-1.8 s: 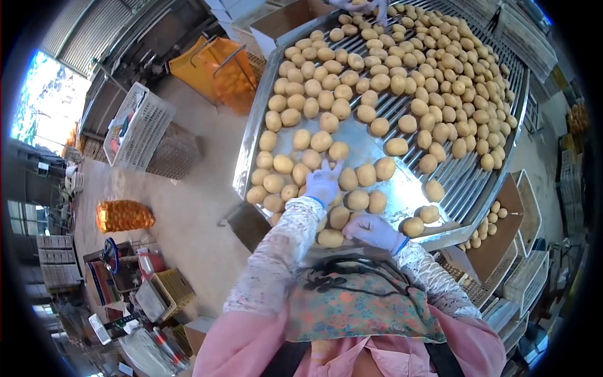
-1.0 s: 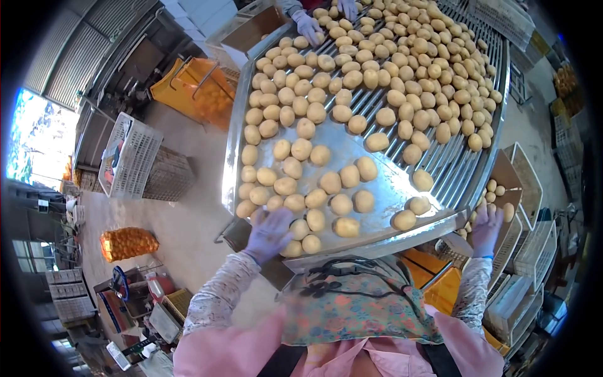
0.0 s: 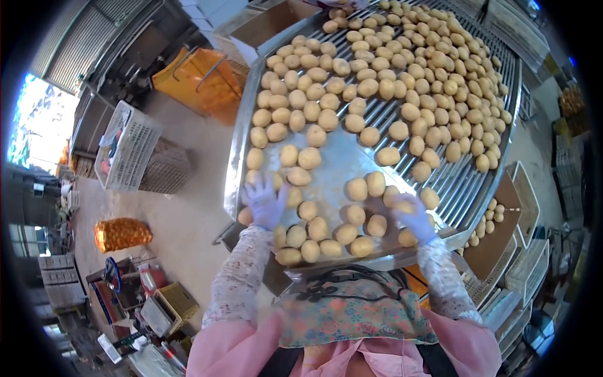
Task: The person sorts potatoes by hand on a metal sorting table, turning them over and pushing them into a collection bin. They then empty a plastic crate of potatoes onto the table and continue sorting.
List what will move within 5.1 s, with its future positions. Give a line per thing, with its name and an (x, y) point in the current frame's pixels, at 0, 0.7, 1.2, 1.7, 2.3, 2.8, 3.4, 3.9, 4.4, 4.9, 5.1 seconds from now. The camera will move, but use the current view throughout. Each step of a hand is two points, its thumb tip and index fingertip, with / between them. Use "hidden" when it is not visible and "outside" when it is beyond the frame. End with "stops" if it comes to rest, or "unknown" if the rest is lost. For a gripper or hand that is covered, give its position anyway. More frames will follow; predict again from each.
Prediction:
yellow potato: hidden (401, 189) (393, 196) (401, 230) (496, 239) hidden hidden hidden hidden hidden hidden
yellow potato: (369, 137) (369, 137) (369, 137) (369, 137) (369, 137) (366, 137) (412, 214) (427, 235) hidden hidden hidden
left hand: (288, 189)/(269, 172) (287, 219)/(279, 199) (362, 163)/(372, 152) (342, 182)/(347, 172) (304, 241)/(300, 216) (317, 247)/(313, 221) (369, 197)/(368, 181) (390, 250)/(399, 231) (309, 201)/(297, 185) (356, 221)/(354, 198) (344, 144)/(346, 132)
right hand: (393, 214)/(395, 200) (345, 242)/(348, 216) (392, 177)/(391, 164) (402, 219)/(395, 201) (500, 239)/(488, 231) (361, 145)/(361, 125) (403, 214)/(402, 205) (428, 228)/(428, 218) (372, 254)/(376, 218) (397, 184)/(396, 171) (452, 122)/(455, 106)

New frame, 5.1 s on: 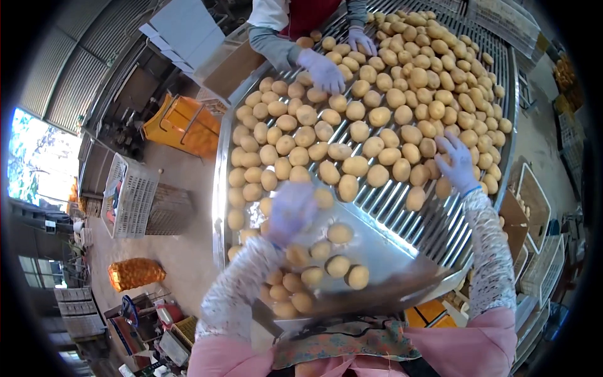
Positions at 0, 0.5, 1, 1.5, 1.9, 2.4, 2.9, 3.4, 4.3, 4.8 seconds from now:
left hand: (313, 206)/(313, 194) (269, 122)/(249, 109) (287, 187)/(284, 182) (297, 305)/(293, 286) (287, 309)/(279, 290) (311, 295)/(303, 275) (312, 275)/(302, 255) (278, 268)/(265, 248) (298, 293)/(294, 273) (273, 243)/(252, 230)
right hand: (439, 157)/(440, 137) (335, 93)/(338, 76) (316, 166)/(310, 150) (378, 268)/(379, 244) (327, 306)/(314, 292) (328, 318)/(315, 312) (342, 273)/(336, 252) (305, 308)/(291, 290) (359, 288)/(353, 268) (298, 318)/(284, 310)

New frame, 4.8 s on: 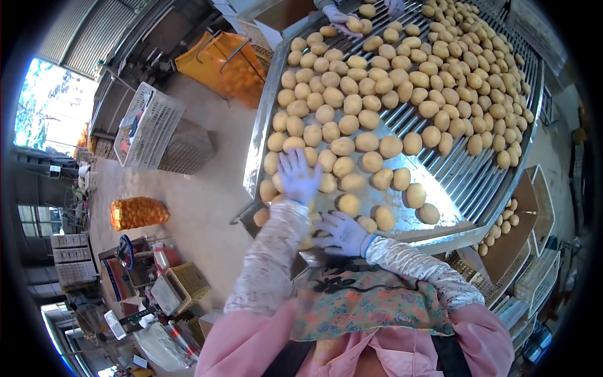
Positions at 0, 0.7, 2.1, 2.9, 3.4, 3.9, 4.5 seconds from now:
left hand: (314, 165)/(295, 149) (350, 144)/(339, 133) (310, 192)/(297, 174) (386, 179)/(385, 163) (387, 177)/(384, 150) (342, 189)/(336, 164) (293, 235)/(288, 213)
right hand: (329, 252)/(316, 240) (392, 235)/(388, 227) (357, 233)/(350, 207) (426, 142)/(432, 122) (406, 94)/(406, 75) (372, 186)/(371, 158) (374, 240)/(372, 214)

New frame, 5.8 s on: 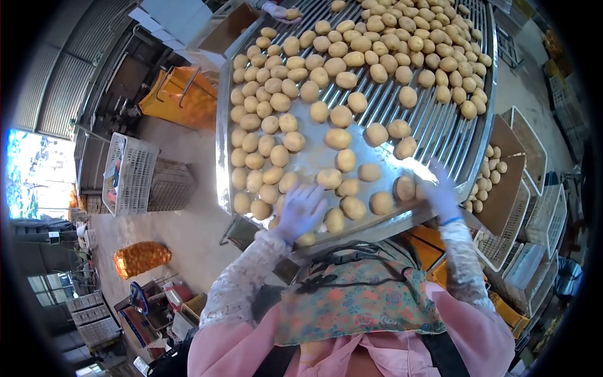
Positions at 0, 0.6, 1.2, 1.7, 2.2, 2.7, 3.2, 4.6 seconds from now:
yellow potato: (421, 191) (433, 197) (443, 189) hidden hidden hidden hidden hidden
small yellow potato: hidden hidden (349, 190) (345, 189) (498, 179) hidden hidden hidden
left hand: (326, 206)/(326, 187) (405, 192)/(400, 168) (287, 211)/(284, 191) (308, 223)/(295, 201) (294, 181)/(276, 165) (286, 230)/(275, 207) (338, 215)/(335, 192) (339, 196)/(331, 175)
right hand: (426, 180)/(429, 163) (437, 189)/(416, 184) (438, 191)/(446, 169) (343, 201)/(344, 180) (487, 175)/(492, 169) (354, 227)/(358, 187) (387, 139)/(391, 117) (385, 217)/(383, 206)

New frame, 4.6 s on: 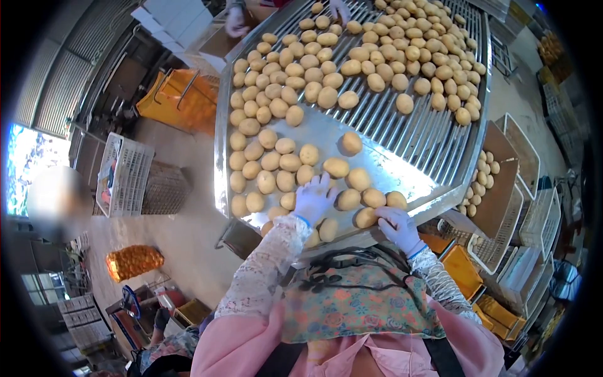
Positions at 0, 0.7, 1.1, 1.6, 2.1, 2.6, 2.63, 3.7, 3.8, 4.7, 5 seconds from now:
left hand: (337, 200)/(329, 179) (277, 208)/(259, 192) (287, 199)/(282, 186) (306, 162)/(306, 150) (319, 169)/(302, 149) (300, 245)/(301, 224) (291, 244)/(290, 223) (283, 205)/(277, 191) (305, 202)/(296, 189) (292, 238)/(283, 217) (307, 213)/(293, 196)
right hand: (382, 220)/(380, 209) (315, 235)/(315, 217) (330, 206)/(328, 175) (318, 77)/(320, 60) (334, 171)/(328, 156) (446, 246)/(439, 238) (448, 253)/(444, 244) (353, 227)/(347, 209) (365, 217)/(361, 199) (349, 209)/(347, 186) (359, 168)/(341, 178)

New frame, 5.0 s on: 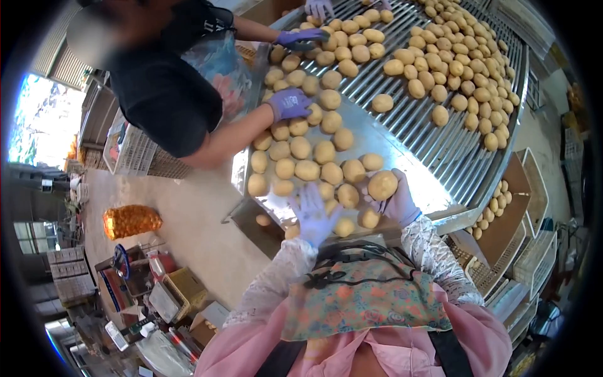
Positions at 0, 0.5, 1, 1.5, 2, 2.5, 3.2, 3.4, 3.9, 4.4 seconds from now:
large round potato: (382, 185) (407, 193) (401, 213) hidden hidden hidden hidden hidden hidden hidden
left hand: (327, 205)/(316, 184) (352, 178)/(340, 154) (306, 199)/(294, 178) (295, 154)/(281, 138) (308, 207)/(304, 186) (305, 169)/(298, 154) (333, 221)/(331, 196) (332, 219)/(328, 193) (349, 218)/(349, 192) (344, 206)/(333, 184)
right hand: (389, 171)/(369, 176) (413, 185)/(397, 176) (395, 211)/(394, 198) (461, 255)/(464, 239) (356, 229)/(353, 190) (411, 85)/(413, 66) (371, 194)/(370, 165) (388, 212)/(393, 184) (394, 223)/(395, 202) (361, 188)/(354, 177)

